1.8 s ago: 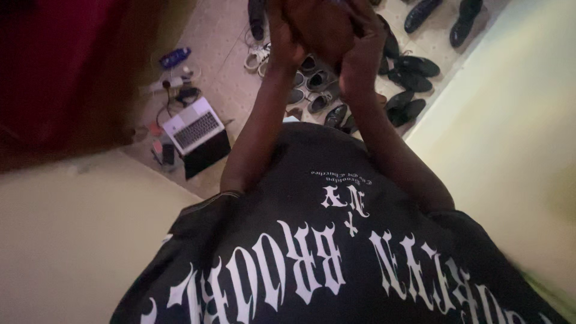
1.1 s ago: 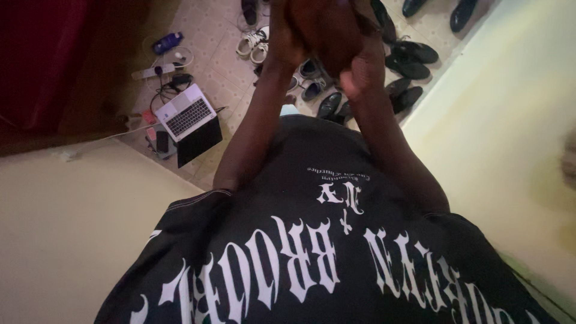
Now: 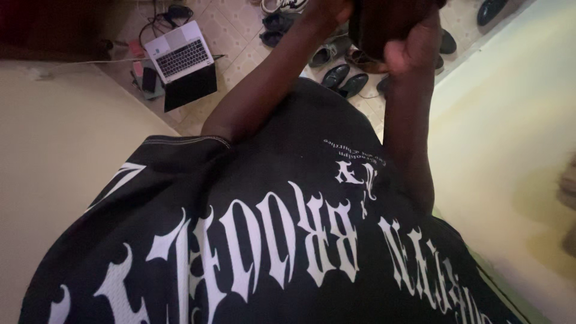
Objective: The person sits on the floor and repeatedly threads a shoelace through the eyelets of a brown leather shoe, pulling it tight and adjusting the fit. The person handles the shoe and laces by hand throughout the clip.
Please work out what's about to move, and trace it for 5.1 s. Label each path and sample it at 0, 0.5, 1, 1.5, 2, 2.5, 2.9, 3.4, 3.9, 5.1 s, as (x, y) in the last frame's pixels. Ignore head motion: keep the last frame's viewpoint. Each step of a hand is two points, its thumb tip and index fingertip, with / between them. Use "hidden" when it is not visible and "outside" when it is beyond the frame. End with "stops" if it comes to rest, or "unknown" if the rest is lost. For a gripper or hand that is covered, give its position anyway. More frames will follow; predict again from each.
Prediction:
brown leather shoe: (387, 18) (377, 22) (371, 24) (372, 26) (372, 26) (382, 31) (369, 29) (371, 37) (376, 40) (375, 26)
right hand: outside (409, 16)/outside (397, 29)/(380, 10) (408, 32)/(387, 11) (405, 31)/(390, 13) (419, 35)/(394, 17) (406, 41)/(398, 34) (397, 54)/(383, 30) (396, 58)/(388, 40) (389, 57)/(396, 25)

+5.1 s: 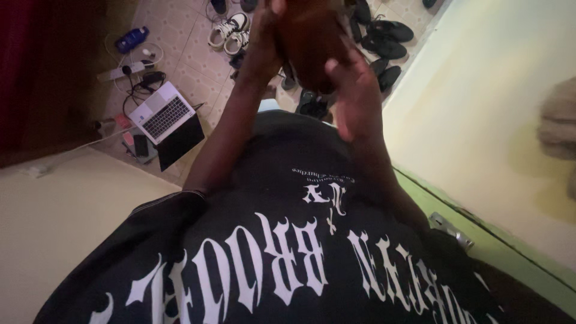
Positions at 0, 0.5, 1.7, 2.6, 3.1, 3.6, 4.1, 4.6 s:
brown leather shoe: (311, 38) (312, 33) (301, 42) (259, 23) (221, 11) (221, 10) (222, 6) (286, 34)
brown shoelace: hidden hidden (317, 32) (352, 20) (328, 8) (345, 13) (368, 20) (328, 26)
left hand: (270, 14)/outside (280, 29)/outside outside outside outside (173, 1)/outside outside outside
right hand: (329, 64)/(329, 33) (326, 46)/(331, 34) (373, 45)/(372, 23) (439, 46)/(421, 49) (427, 20)/(418, 15) (447, 32)/(435, 43) (491, 42)/(482, 46) (326, 83)/outside

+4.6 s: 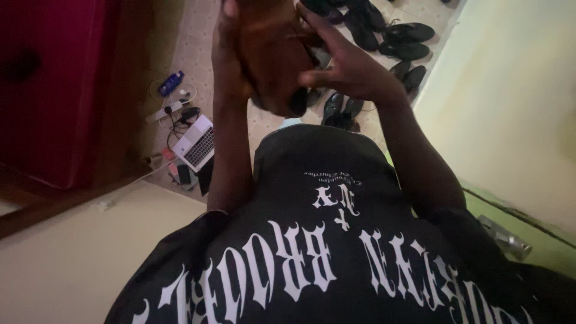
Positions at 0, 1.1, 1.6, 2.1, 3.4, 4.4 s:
brown leather shoe: (273, 50) (244, 44) (207, 53) (198, 50) (263, 47) (222, 43)
brown shoelace: (301, 36) (325, 16) (300, 24) (298, 27) (296, 49) (309, 8)
left hand: (224, 21)/outside (200, 13)/(216, 3) (158, 41)/(180, 21) (152, 50)/(171, 24) (210, 22)/outside (174, 26)/(199, 5)
right hand: (308, 84)/(308, 13) (384, 13)/(387, 31) (401, 8)/(386, 23) (393, 21)/(384, 35) (317, 55)/(337, 0) outside

